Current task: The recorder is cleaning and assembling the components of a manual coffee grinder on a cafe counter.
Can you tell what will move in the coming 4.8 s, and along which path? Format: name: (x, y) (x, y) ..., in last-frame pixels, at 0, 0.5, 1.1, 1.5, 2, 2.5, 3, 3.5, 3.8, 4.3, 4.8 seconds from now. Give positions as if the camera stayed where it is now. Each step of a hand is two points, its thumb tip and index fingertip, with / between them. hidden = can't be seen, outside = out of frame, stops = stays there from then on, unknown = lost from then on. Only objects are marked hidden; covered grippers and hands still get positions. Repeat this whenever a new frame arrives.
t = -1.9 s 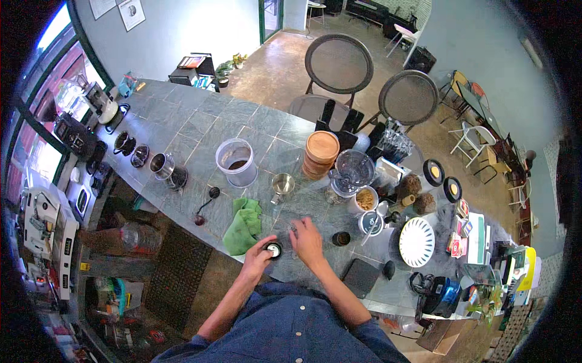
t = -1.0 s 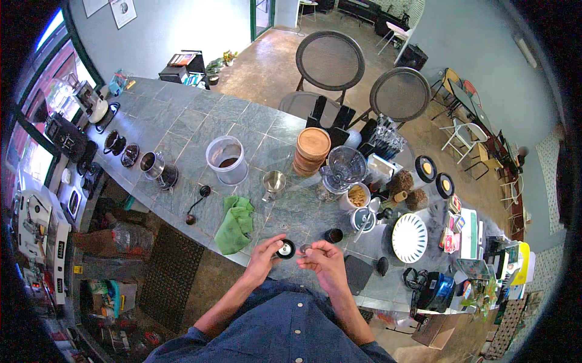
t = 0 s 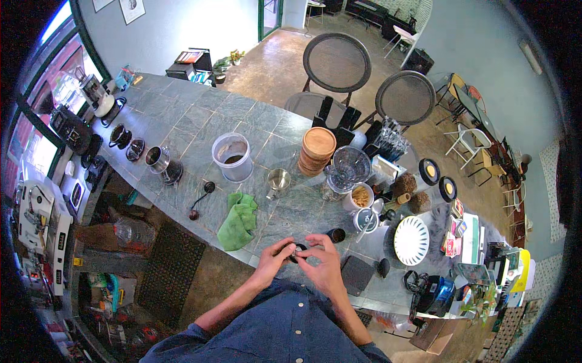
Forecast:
left hand: (291, 245)/(293, 241) (295, 246)/(295, 241) (296, 246)/(296, 241) (296, 245)/(296, 240) (295, 240)/(294, 236) (298, 243)/(300, 247) (297, 244)/(299, 253) (297, 247)/(295, 258) stops
right hand: (298, 259)/(300, 252) (300, 259)/(304, 250) (301, 259)/(306, 247) (301, 256)/(307, 248) (303, 250)/(306, 239) (308, 256)/(304, 244) (307, 262)/(301, 251) stops

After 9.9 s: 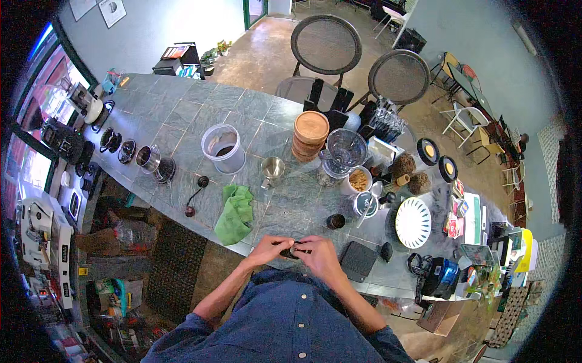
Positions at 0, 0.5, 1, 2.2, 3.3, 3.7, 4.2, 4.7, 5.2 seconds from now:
black cylindrical grinder body: (288, 251) (286, 247) (276, 242) (251, 235) (177, 237) (209, 225) (219, 231) (237, 238) (260, 235)
grinder crank handle with lid and wooden knob: (194, 195) (194, 195) (194, 195) (194, 195) (231, 230) (253, 240) (255, 248) (264, 265) (264, 256)
small round grinder adjustment dial: (294, 250) hidden hidden hidden hidden (297, 223) stops
left hand: (292, 242)/(294, 242) (293, 250)/(295, 243) (274, 245)/(282, 234) (248, 239)/(255, 224) (152, 246)/(183, 218) (177, 234)/(215, 208) (187, 235)/(223, 213) (215, 246)/(239, 221) (260, 248)/(255, 223)
right hand: (297, 254)/(296, 247) (295, 254)/(296, 246) (296, 230)/(296, 223) (273, 217)/(273, 210) (227, 229)/(231, 211) (248, 240)/(249, 210) (251, 246)/(247, 214) (256, 251)/(258, 217) (262, 245)/(263, 223)

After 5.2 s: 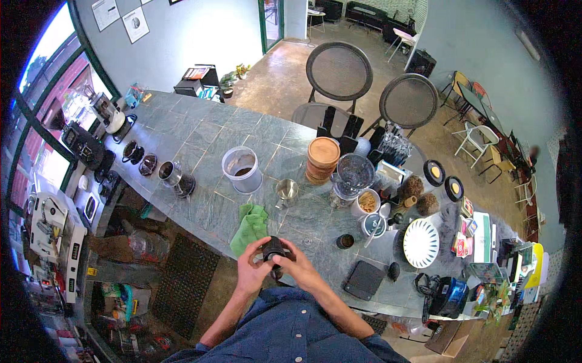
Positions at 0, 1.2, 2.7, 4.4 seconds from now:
black cylindrical grinder body: (273, 250) (285, 247) (272, 251) (287, 267)
left hand: (272, 262)/(269, 239) (286, 260)/(274, 230) (271, 256)/(266, 241) (296, 281)/(282, 254)
right hand: (274, 259)/(276, 240) (292, 259)/(290, 236) (308, 245)/(308, 240) (299, 284)/(295, 273)

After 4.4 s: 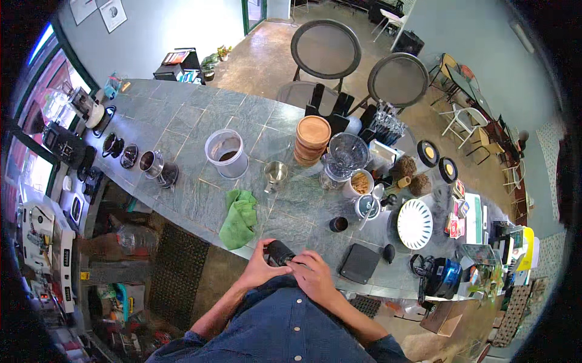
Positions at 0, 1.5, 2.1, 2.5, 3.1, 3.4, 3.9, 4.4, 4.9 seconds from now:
black cylindrical grinder body: (279, 254) (265, 258) (260, 253) (262, 245) (270, 240) (276, 248) (280, 240) (291, 243) (299, 245)
grinder crank handle with lid and wooden knob: hidden hidden hidden hidden hidden (242, 214) (252, 212) (262, 210) (270, 214)
left hand: (290, 269)/(274, 241) (267, 239)/(271, 243) (255, 232)/(265, 238) (248, 222)/(262, 229) (241, 212)/(255, 222) (252, 219)/(263, 225) (252, 211)/(268, 219) (265, 215)/(279, 223) (278, 215)/(288, 224)
right hand: (293, 272)/(289, 262) (277, 274)/(266, 262) (271, 272)/(268, 264) (277, 262)/(273, 254) (287, 251)/(286, 252) (297, 253)/(293, 256) (299, 251)/(300, 250) (307, 255)/(305, 263) (315, 258)/(314, 267)

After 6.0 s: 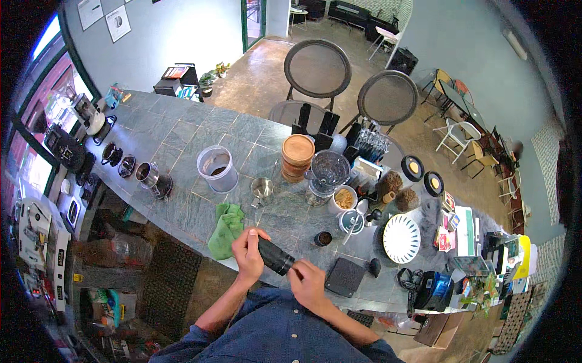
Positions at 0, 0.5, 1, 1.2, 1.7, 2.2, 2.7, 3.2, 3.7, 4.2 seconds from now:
black cylindrical grinder body: (275, 257) (274, 255) (277, 250) (276, 248) (272, 244) (269, 244) (268, 241) (272, 242) stops
left hand: (250, 229)/(263, 238) (250, 228)/(263, 236) (256, 222)/(268, 232) (256, 221)/(269, 231) (251, 218)/(263, 227) (254, 221)/(263, 227) (245, 215)/(259, 224) (249, 216)/(263, 225) (253, 218)/(265, 226) (255, 219)/(266, 227)
right hand: (288, 269)/(292, 267) (288, 268)/(292, 266) (290, 265)/(294, 261) (292, 264)/(288, 264) (287, 260)/(287, 258) (280, 258)/(284, 251) (283, 257)/(287, 250) stops

